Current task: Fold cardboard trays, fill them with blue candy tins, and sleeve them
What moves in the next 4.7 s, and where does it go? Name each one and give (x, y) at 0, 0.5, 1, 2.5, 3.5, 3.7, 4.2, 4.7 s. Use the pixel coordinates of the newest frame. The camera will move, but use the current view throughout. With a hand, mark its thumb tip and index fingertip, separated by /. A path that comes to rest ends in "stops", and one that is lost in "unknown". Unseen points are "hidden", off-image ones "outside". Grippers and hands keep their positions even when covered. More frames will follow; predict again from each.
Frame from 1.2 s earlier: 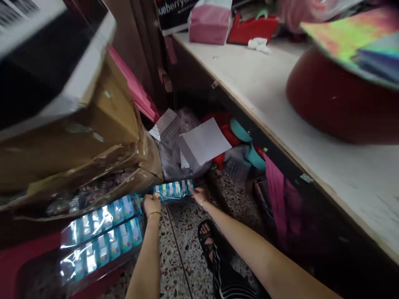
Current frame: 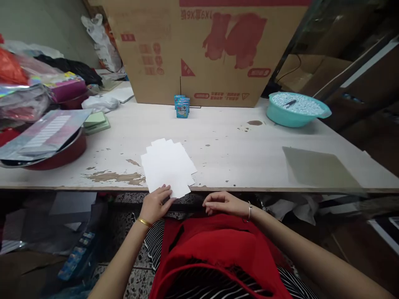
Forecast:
white and blue cardboard tray: (171, 168) (178, 158) (210, 175) (219, 160) (212, 157) (213, 156) (211, 153) (221, 164)
left hand: (174, 199)/(174, 193) (169, 179)/(174, 178) (207, 222)/(211, 199) (225, 194)/(218, 189) unknown
right hand: (207, 205)/(205, 208) (199, 176)/(197, 154) (238, 198)/(229, 192) (236, 188)/(228, 179) (221, 179)/(220, 181) (223, 178)/(221, 182) (228, 166)/(228, 155) (246, 167)/(233, 150)

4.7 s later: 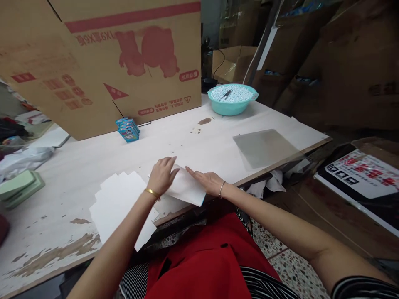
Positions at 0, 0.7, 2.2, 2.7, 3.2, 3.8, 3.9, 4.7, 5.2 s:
white and blue cardboard tray: (183, 186) (181, 185) (182, 178) (183, 177) (184, 176) (186, 178) (190, 177) (193, 187) (192, 181)
left hand: (181, 171)/(181, 165) (176, 172)/(174, 173) (179, 191)/(180, 186) (180, 189)/(176, 189) (181, 189)/(174, 189) (197, 189)/(196, 189) (191, 183)/(193, 178) (191, 212)/(194, 207) (192, 206)/(197, 200)
right hand: (204, 182)/(186, 169) (196, 177)/(193, 175) (196, 185)/(193, 184) (194, 186)/(194, 181) (194, 187)/(198, 186) (205, 177)/(202, 174) (204, 183)/(198, 175) (207, 202)/(204, 201) (210, 207)/(201, 201)

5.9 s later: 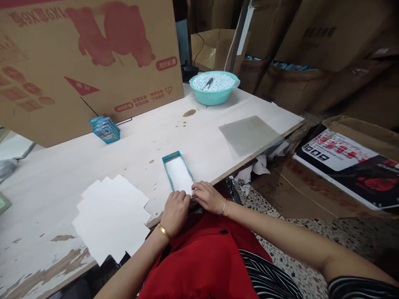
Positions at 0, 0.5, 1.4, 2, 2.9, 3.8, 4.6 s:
white and blue cardboard tray: (179, 174) (178, 174) (154, 163) (149, 165) (147, 163) stops
bunch of three blue candy tins: (107, 130) (107, 130) (95, 133) (104, 134) (102, 134) (144, 145) (145, 146)
single blue candy tin: hidden hidden (97, 129) (97, 129) (97, 129) (97, 129) (106, 143)
left hand: (190, 202)/(189, 202) (189, 203)/(190, 204) (102, 146)/(93, 126) (106, 140)/(104, 123) (109, 138)/(103, 121) (145, 150)/(144, 129) (98, 135)/(94, 128)
right hand: (192, 199)/(194, 198) (191, 201)/(192, 200) (163, 176)/(162, 176) (158, 172)/(155, 172) (157, 171)/(156, 170) (157, 170)/(159, 170) (154, 172)/(154, 148)

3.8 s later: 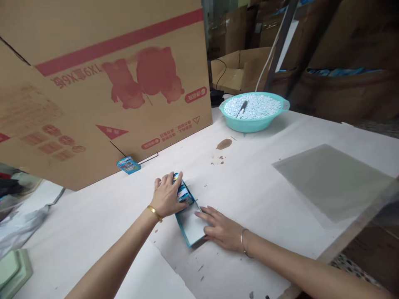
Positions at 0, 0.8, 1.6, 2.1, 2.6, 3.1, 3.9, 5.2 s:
white and blue cardboard tray: (189, 218) (188, 217) (196, 225) (199, 232) stops
white and blue cardboard tray: (153, 281) (153, 281) (153, 281) (162, 281) (171, 286) (192, 275) (172, 265) (150, 264)
single blue candy tin: (128, 165) (138, 194) (193, 217) stops
left hand: (187, 204)/(182, 173) (134, 198)/(129, 187) outside outside outside outside outside outside
right hand: (206, 238)/(208, 237) (203, 242)/(200, 205) (212, 245)/(210, 212) outside outside outside outside outside

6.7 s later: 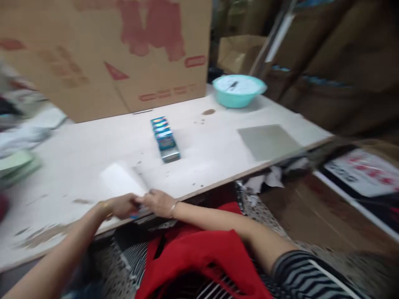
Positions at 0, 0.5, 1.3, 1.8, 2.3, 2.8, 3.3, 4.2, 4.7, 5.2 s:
white and blue cardboard tray: (125, 186) (144, 190) (144, 191) (143, 192) (145, 189) (144, 198) (140, 203) (135, 200) (130, 193) (132, 191)
left hand: (146, 212)/(139, 213) (136, 209)/(138, 208) (145, 205)/(145, 201) (136, 207)/(139, 207) (138, 206)/(138, 204) (152, 208)/(151, 203) (121, 214)/(116, 193) (137, 224)/(140, 226) (134, 220)/(110, 212) (137, 211)/(116, 205)
right hand: (144, 207)/(133, 202) (177, 192)/(176, 192) (158, 202)/(158, 202) (159, 202)/(158, 199) (156, 198)/(155, 192) (163, 190)/(166, 193) (151, 233)/(152, 222) (169, 227)/(150, 216) (149, 209)/(140, 199) (148, 215)/(144, 211)

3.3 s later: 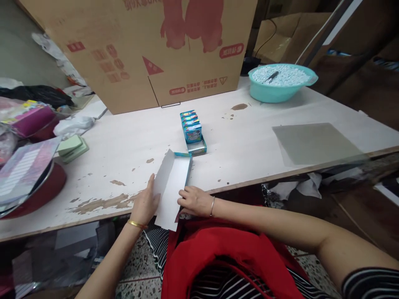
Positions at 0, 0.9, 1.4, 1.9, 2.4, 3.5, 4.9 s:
white and blue cardboard tray: (173, 187) (169, 184) (166, 177) (166, 175) (165, 175) (176, 179) (177, 180)
left hand: (157, 194)/(153, 175) (171, 204)/(172, 207) (170, 200)/(149, 190) (170, 193)/(152, 185) (170, 199)/(173, 203) (168, 185)/(164, 192) (186, 193)/(178, 192)
right hand: (182, 215)/(182, 205) (198, 212)/(182, 200) (182, 193)/(175, 183) (179, 199)/(176, 194) (179, 197)/(180, 198) (201, 171)/(194, 173) (185, 195)/(181, 176)

